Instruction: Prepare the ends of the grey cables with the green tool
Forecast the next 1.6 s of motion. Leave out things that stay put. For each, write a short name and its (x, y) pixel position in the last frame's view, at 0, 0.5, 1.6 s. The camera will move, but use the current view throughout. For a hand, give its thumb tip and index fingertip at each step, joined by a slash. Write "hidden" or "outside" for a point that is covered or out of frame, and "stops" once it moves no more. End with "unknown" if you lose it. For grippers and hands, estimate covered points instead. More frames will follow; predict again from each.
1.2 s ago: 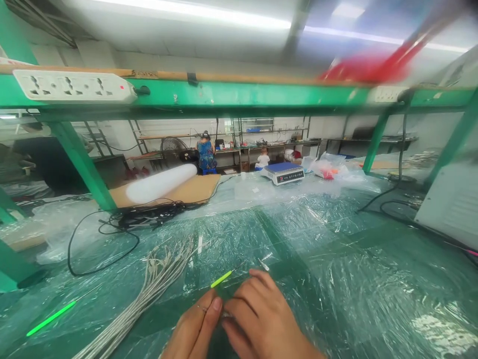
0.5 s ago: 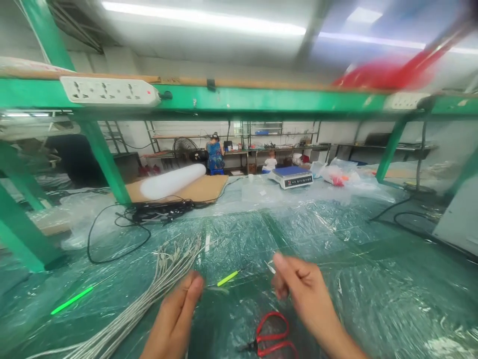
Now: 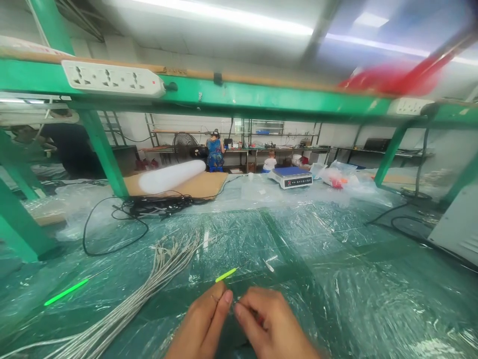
single grey cable: (233, 302) (210, 284) (229, 300)
left hand: (232, 302)/(237, 301) (216, 286)/(217, 302) unknown
right hand: (238, 308)/(242, 329) (256, 286)/(255, 278) (242, 303)/(250, 324)

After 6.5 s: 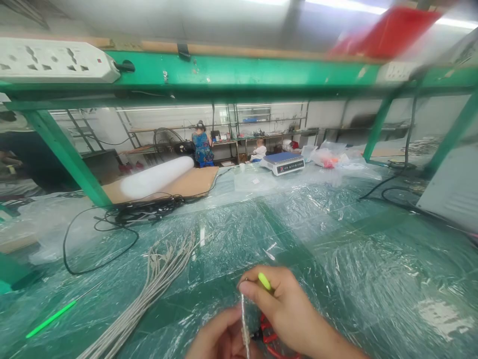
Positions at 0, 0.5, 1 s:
yellow-green handled pick tool: (264, 282) (269, 267) (291, 267)
single grey cable: (245, 327) (234, 311) (221, 302)
right hand: (243, 285)/(245, 301) (249, 267)/(255, 287) (278, 253)/(255, 278)

